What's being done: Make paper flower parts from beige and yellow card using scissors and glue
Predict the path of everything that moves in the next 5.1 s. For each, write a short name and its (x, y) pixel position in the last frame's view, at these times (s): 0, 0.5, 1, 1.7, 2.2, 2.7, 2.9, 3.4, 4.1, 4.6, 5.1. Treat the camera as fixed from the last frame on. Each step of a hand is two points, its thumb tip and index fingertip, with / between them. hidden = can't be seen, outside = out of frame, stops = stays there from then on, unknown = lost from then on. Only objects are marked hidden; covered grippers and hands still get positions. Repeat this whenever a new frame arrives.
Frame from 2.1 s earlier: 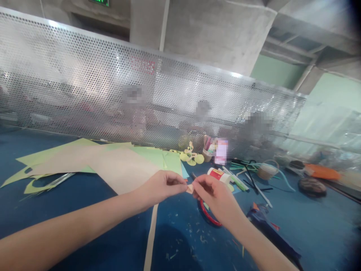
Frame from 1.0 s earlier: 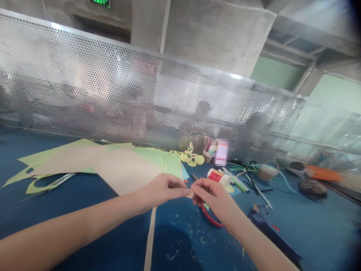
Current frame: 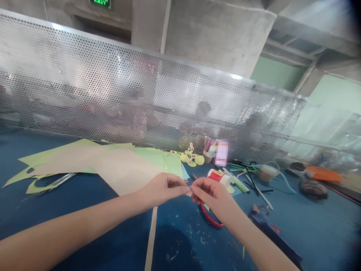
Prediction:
left hand: (191, 191)/(190, 194) (189, 189)/(187, 194) (188, 189)/(188, 192) (191, 188)/(188, 197) (189, 194)/(187, 200) (188, 195)/(186, 197) (189, 194)/(188, 196) (189, 186)/(183, 197) (189, 190)/(186, 192) (190, 191)/(188, 197) (189, 196)/(189, 199)

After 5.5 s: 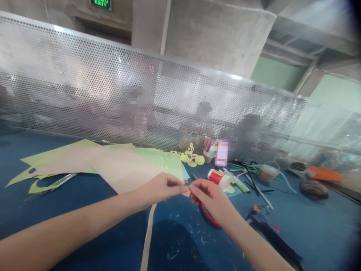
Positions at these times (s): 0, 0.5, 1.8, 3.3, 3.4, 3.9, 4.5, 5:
beige paper strip: (150, 221) (145, 218) (146, 219) (153, 220) (152, 220) (156, 219) (155, 220) (158, 221)
left hand: (188, 188)/(186, 196) (188, 189)/(185, 192) (189, 193)/(188, 198) (187, 186)/(186, 186) (188, 185)/(186, 186) (188, 186)/(189, 183) (188, 188)/(189, 188) (189, 188)/(189, 186)
right hand: (190, 186)/(189, 192) (191, 184)/(191, 191) (188, 188)/(188, 195) (188, 190)/(188, 189) (188, 189)/(189, 185) (190, 187)/(190, 186) (190, 186)/(190, 187) (191, 184)/(190, 184)

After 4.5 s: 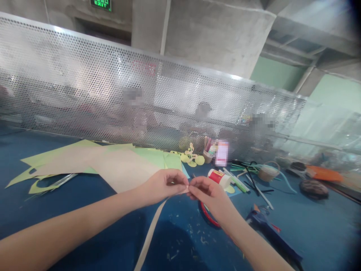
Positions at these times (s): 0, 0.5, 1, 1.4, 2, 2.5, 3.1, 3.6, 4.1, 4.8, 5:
beige paper strip: (155, 221) (158, 221) (158, 220) (158, 219) (156, 221) (155, 222) (163, 223) (163, 224) (174, 222) (187, 222) (184, 220)

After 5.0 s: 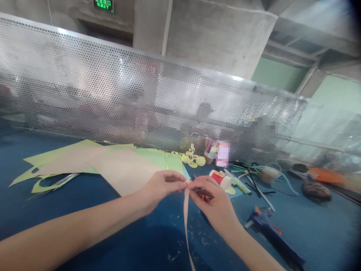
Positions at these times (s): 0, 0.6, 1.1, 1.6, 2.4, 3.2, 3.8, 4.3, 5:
beige paper strip: (186, 221) (191, 224) (197, 224) (209, 221) (205, 218) (204, 216) (206, 215) (214, 214) (197, 207)
left hand: (189, 184)/(188, 183) (189, 182)/(188, 187) (189, 182)/(190, 188) (191, 185)/(192, 188) (193, 189)/(193, 188) (187, 187)/(191, 190) (192, 190)/(192, 192) (191, 189)/(191, 189) (192, 191)/(190, 181)
right hand: (192, 191)/(188, 189) (192, 190)/(188, 189) (193, 189)/(191, 188) (192, 186)/(195, 184) (192, 189)/(194, 188) (194, 188)/(192, 188) (194, 184)/(202, 182) (195, 186)/(193, 186) (194, 188)/(189, 185)

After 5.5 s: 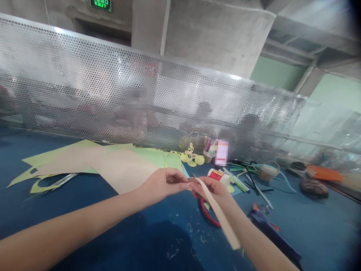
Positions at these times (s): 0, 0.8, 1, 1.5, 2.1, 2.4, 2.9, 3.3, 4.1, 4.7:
beige paper strip: (216, 208) (185, 207) (185, 204) (197, 221) (192, 216) (203, 210) (194, 215) (204, 218) (190, 185) (191, 191)

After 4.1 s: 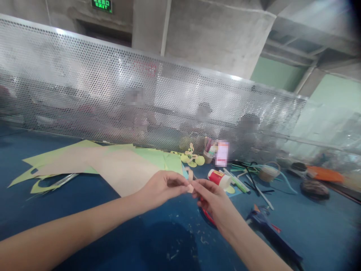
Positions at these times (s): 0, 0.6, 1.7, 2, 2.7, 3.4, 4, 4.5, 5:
beige paper strip: (190, 185) (191, 191) (184, 206) (183, 206) (181, 204) (196, 221) (194, 163) (198, 169) (200, 170)
left hand: (190, 190)/(192, 190) (189, 187)/(188, 185) (190, 186)/(190, 187) (190, 188)/(189, 189) (190, 187)/(189, 187) (189, 185)/(189, 184) (190, 185)/(189, 187) (189, 188)/(189, 190) (190, 189)/(191, 191)

